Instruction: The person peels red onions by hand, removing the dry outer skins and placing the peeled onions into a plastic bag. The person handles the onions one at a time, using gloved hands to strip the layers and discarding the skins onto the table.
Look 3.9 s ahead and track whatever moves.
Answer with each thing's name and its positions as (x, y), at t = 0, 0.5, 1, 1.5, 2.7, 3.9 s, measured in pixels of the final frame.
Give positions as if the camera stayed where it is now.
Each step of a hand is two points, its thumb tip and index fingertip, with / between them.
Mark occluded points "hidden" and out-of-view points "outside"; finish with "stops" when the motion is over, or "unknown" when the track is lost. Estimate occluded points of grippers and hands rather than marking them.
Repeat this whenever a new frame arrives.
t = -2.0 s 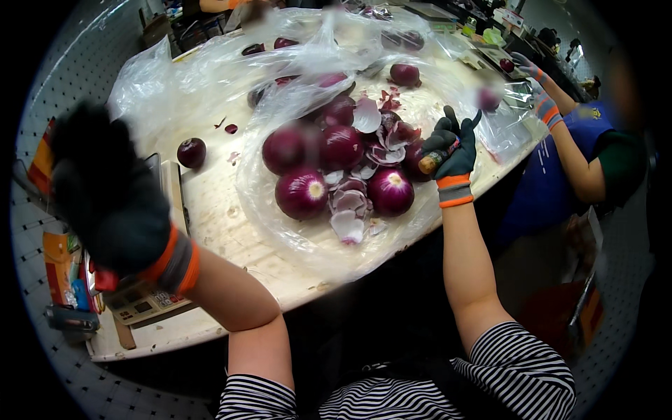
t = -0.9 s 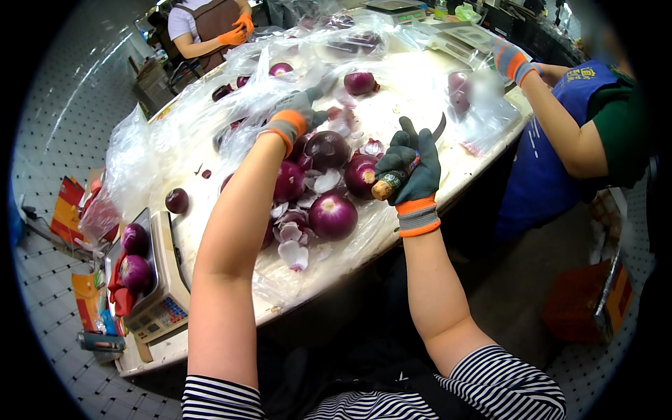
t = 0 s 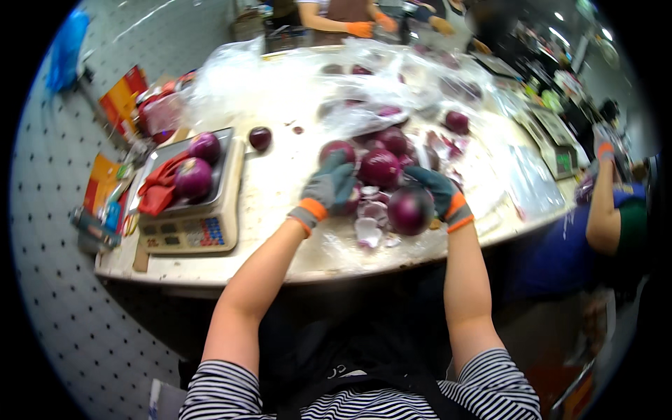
small curved knife: (454, 181) (446, 170) (430, 165) (415, 165) (392, 174) (388, 180)
small dark red onion: (259, 139) (259, 139) (299, 136) (374, 136) (357, 159) (357, 160)
left hand: (351, 182)/(350, 165) (290, 149)/(258, 133) (266, 149)/(262, 123) (382, 159)/(371, 99) (377, 168)/(346, 142) (384, 169)/(345, 144)
right hand: (418, 173)/(407, 169) (454, 159)/(427, 154) (440, 161)/(405, 159) (402, 166)/(394, 150) (393, 187)/(390, 159) (387, 190)/(386, 182)

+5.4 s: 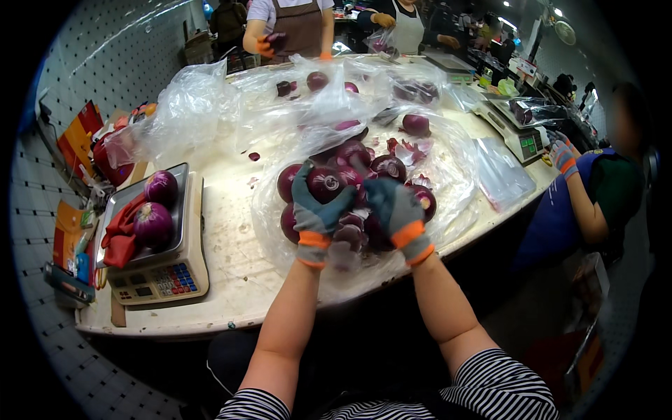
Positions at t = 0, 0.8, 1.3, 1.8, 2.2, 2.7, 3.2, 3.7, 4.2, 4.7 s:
small curved knife: (370, 178) (363, 199) (360, 190) hidden hidden hidden hidden hidden hidden (355, 193)
small dark red onion: (324, 185) (327, 185) (328, 182) (339, 185) (346, 195) (347, 198) (346, 199) (352, 199) (326, 188) (322, 185)
left hand: (347, 192)/(305, 165) (354, 191)/(308, 165) (353, 189)/(313, 165) (361, 199)/(323, 165) (359, 212)/(335, 177) (359, 215)/(339, 177) (366, 215)/(340, 174) (371, 209)/(354, 176) (361, 197)/(324, 168) (349, 192)/(309, 166)
right hand: (371, 188)/(372, 188) (359, 203)/(366, 206) (364, 192)/(366, 195) (353, 187)/(354, 169) (369, 198)/(359, 196) (364, 202)/(356, 196) (363, 200)/(357, 195) (360, 201)/(360, 195) (365, 184)/(363, 174) (361, 200)/(357, 198)

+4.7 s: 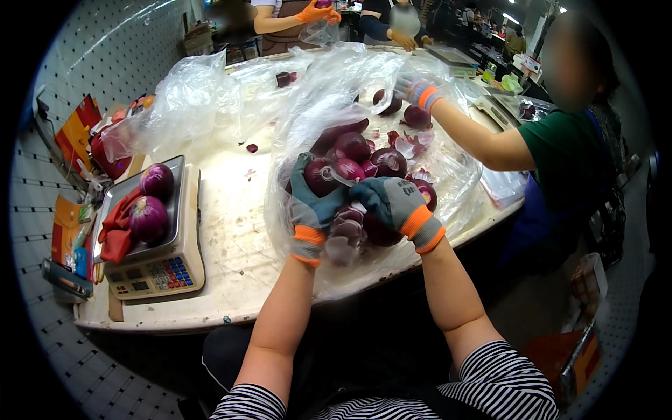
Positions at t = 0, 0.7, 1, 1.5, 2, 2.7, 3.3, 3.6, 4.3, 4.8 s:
small curved knife: (355, 187) (356, 186) (362, 187) (353, 178) hidden hidden (362, 186) (362, 189) (372, 197) hidden
small dark red onion: (321, 177) (324, 178) (323, 178) (323, 176) (337, 178) (327, 179) (327, 176) (330, 177) (326, 174) (323, 173)
left hand: (349, 185)/(308, 158) (353, 186)/(310, 159) (347, 186)/(316, 161) (350, 178)/(325, 163) (358, 194)/(325, 160) (341, 181)/(321, 160) (344, 183)/(323, 162) (347, 185)/(320, 160) (347, 179)/(309, 154) (341, 173)/(312, 155)
right hand: (361, 194)/(357, 192) (356, 196)/(352, 191) (356, 193)/(362, 189) (354, 182)/(360, 185) (350, 178)/(359, 157) (357, 172)/(360, 162) (366, 188)/(361, 183) (364, 194)/(353, 188) (348, 183)/(356, 185) (349, 171)/(351, 182)

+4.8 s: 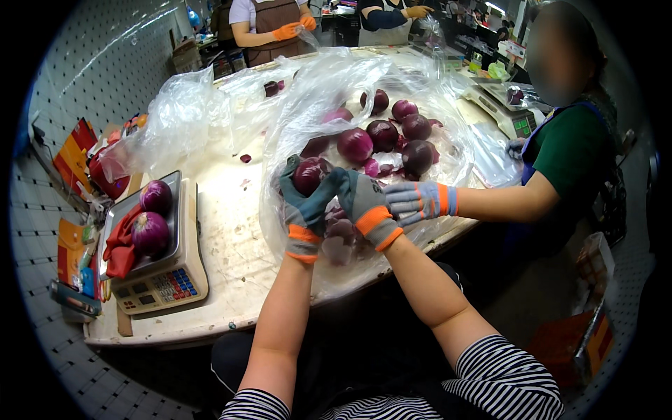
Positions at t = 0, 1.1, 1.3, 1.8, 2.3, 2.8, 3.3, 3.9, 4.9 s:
small curved knife: hidden (368, 210) (369, 202) (383, 209) (365, 195) (373, 195) (374, 193) hidden (379, 193)
small dark red onion: (313, 176) (315, 177) (325, 179) (323, 181) (320, 180) (323, 184) (326, 180) (339, 192) (334, 200)
left hand: (330, 175)/(301, 160) (331, 184)/(299, 159) (337, 187)/(312, 158) (305, 177)/(320, 167) (306, 180)/(312, 178) (312, 185)/(317, 177) (317, 178)/(323, 169) (330, 185)/(335, 177) (306, 179)/(340, 172)
right hand: (337, 173)/(341, 183) (348, 158)/(339, 172) (345, 175)/(334, 171) (360, 159)/(353, 159) (352, 194)/(345, 191) (349, 191)/(357, 189) (347, 180)/(353, 175) (370, 164)/(372, 166) (353, 189)/(351, 182)

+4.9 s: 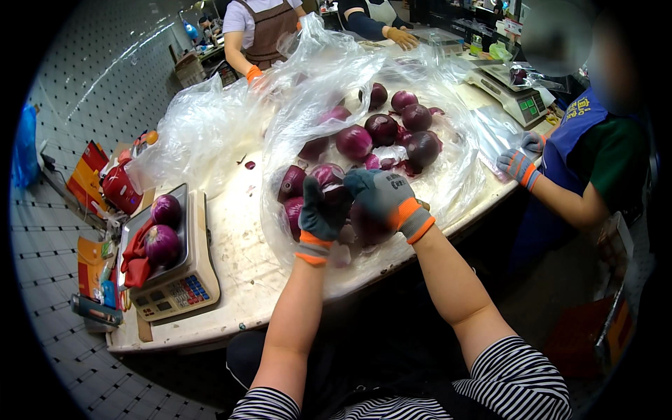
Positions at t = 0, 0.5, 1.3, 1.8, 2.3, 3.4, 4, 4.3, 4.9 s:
small curved knife: (378, 189) (380, 190) (385, 182) (390, 180) (384, 193) hidden (380, 184) (384, 187) (364, 171)
small dark red onion: (333, 199) (335, 193) (335, 193) (341, 200) (340, 199) (348, 197) (332, 186) (334, 191) (334, 196)
left hand: (304, 181)/(337, 172) (322, 182)/(339, 174) (322, 184)/(339, 179) (332, 190)/(346, 178) (325, 197)/(336, 186) (363, 209)/(343, 171) (337, 190)/(326, 169) (338, 196)/(332, 171) (345, 207)/(333, 175)
right hand: (351, 188)/(350, 180) (354, 181)/(358, 178) (361, 180)/(357, 167) (375, 189)/(357, 170) (360, 199)/(357, 182) (361, 169)/(364, 164) (360, 188)/(353, 170) (364, 180)/(361, 172) (353, 186)/(352, 185)

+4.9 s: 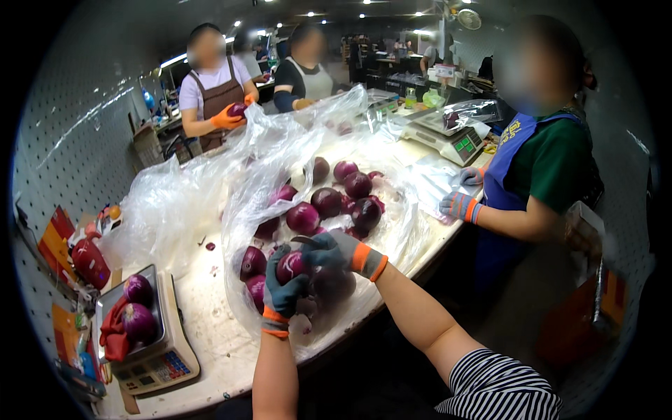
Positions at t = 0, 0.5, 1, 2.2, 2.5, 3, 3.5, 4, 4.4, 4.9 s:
small curved knife: (318, 244) (319, 258) (322, 246) (334, 246) (328, 246) (337, 253) (339, 254) (328, 252) stops
small dark red onion: (294, 269) (299, 273) (303, 276) (302, 272) (295, 265) (290, 268) (295, 273) (304, 276) (309, 279) (297, 264)
left hand: (306, 278)/(291, 250) (309, 286)/(306, 258) (310, 285)/(307, 255) (301, 285)/(297, 252) (287, 272)/(294, 247) (285, 269)/(296, 253) (292, 276)/(304, 253) (308, 278)/(307, 255) (311, 284)/(311, 254) (302, 272)/(287, 248)
right hand: (309, 259)/(309, 257) (319, 274)/(318, 266) (320, 263)/(314, 261) (314, 250)/(317, 255) (309, 244)/(311, 235) (315, 262)/(311, 258) (313, 256)/(310, 250) (317, 268)/(309, 263) (314, 259)/(320, 256) (302, 256)/(295, 250)

